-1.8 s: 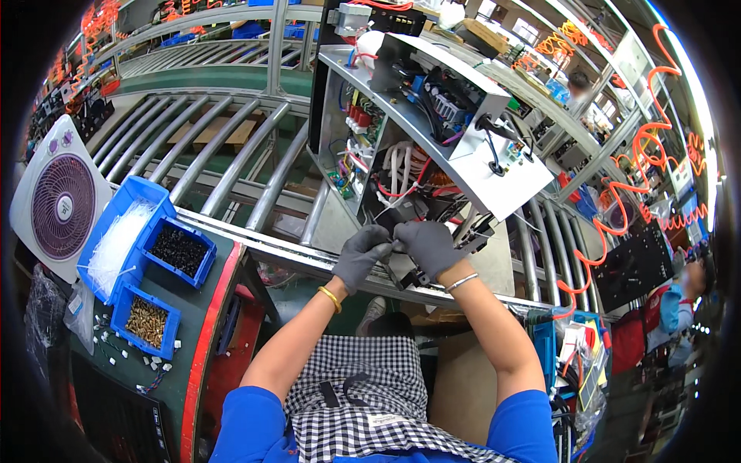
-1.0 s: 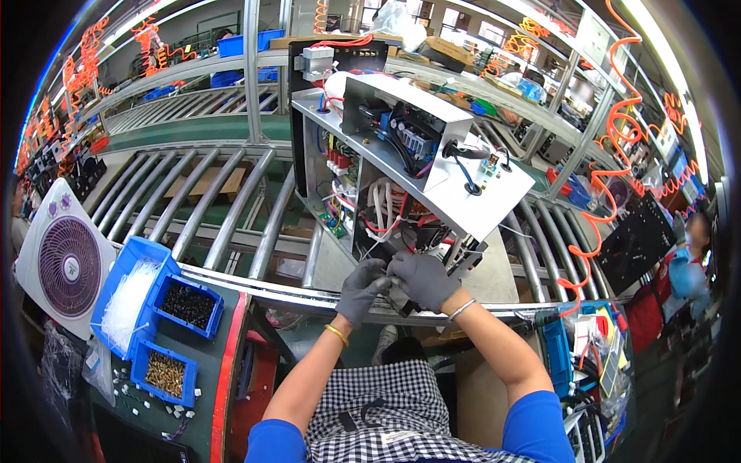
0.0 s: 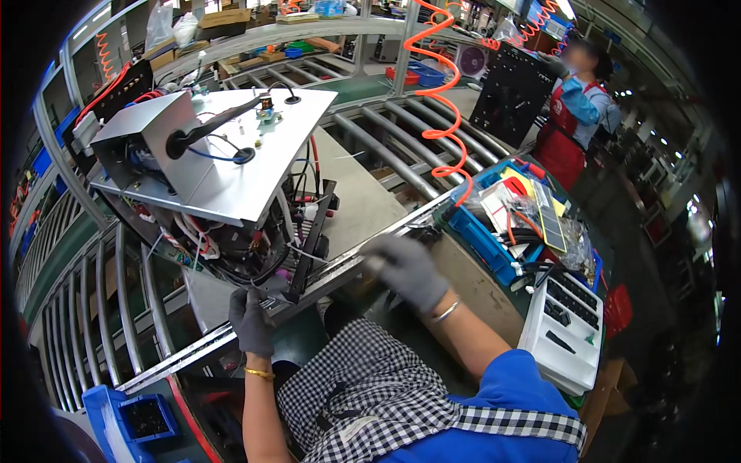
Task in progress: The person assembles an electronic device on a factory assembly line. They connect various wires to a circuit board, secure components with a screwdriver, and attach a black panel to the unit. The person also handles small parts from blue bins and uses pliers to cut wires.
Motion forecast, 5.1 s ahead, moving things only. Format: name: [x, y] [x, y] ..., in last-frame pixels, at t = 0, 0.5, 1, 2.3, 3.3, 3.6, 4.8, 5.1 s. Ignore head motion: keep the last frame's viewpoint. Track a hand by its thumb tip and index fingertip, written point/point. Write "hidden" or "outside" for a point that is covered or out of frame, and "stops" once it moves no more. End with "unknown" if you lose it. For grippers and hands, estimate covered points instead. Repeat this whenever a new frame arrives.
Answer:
orange-handled cutting pliers: [518, 222] [518, 207] [518, 188] [321, 258] [327, 230] [341, 211] [297, 269] [267, 279]
left hand: [252, 292]/[255, 292] [262, 320]/[264, 316] [290, 330]/[288, 321] [317, 270]/[311, 252] [321, 217]/[313, 208] [339, 206]/[337, 193] [288, 329]/[286, 320] [265, 304]/[258, 292]
right hand: [373, 260]/[369, 251] [515, 222]/[518, 216] [536, 188]/[537, 175] [327, 261]/[313, 230] [325, 236]/[321, 211] [333, 216]/[332, 187] [305, 268]/[281, 259] [273, 272]/[268, 267]

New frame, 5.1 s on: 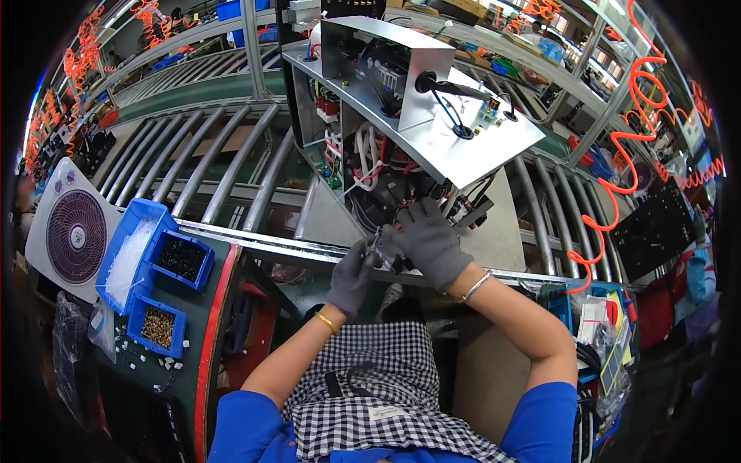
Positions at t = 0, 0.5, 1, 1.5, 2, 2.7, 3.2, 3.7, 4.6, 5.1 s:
open metal electronic device chassis: [405, 133] [405, 133] [402, 133] [395, 134] [395, 134] [399, 125] [391, 121] [395, 128] [392, 157] [395, 155]
orange-handled cutting pliers: [389, 237] [383, 237] [456, 261] [473, 289] [547, 325] [597, 338] stops
left hand: [372, 255]/[372, 242] [368, 248]/[371, 242] [363, 216]/[367, 223] [371, 230]/[378, 236] [509, 271]/[509, 237] [409, 263]/[417, 238] [410, 255]/[416, 235] [410, 254]/[420, 236] [325, 272]/[329, 262] [340, 291]/[335, 285]
right hand: [401, 236]/[399, 229] [402, 237]/[396, 230] [463, 269]/[459, 243] [480, 297]/[489, 268] [549, 325]/[569, 307] [487, 260]/[491, 251] [483, 199]/[473, 200] [484, 185]/[473, 192] [461, 249]/[445, 253] [465, 270]/[451, 276]

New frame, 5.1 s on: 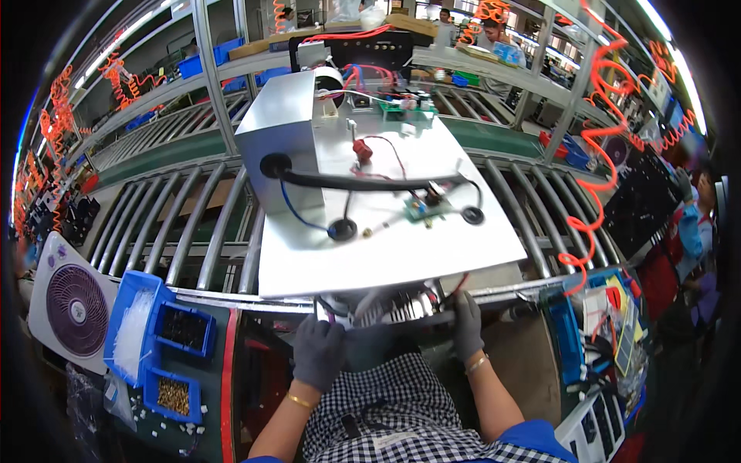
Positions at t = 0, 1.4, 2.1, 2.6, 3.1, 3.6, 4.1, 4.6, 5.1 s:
black louvered panel: hidden outside outside outside hidden hidden hidden outside [447, 411]
left hand: [345, 340]/[339, 336] outside outside outside unknown
right hand: [461, 296]/[449, 304] [438, 372]/[434, 371] [189, 448]/[195, 432] outside/[174, 450] unknown

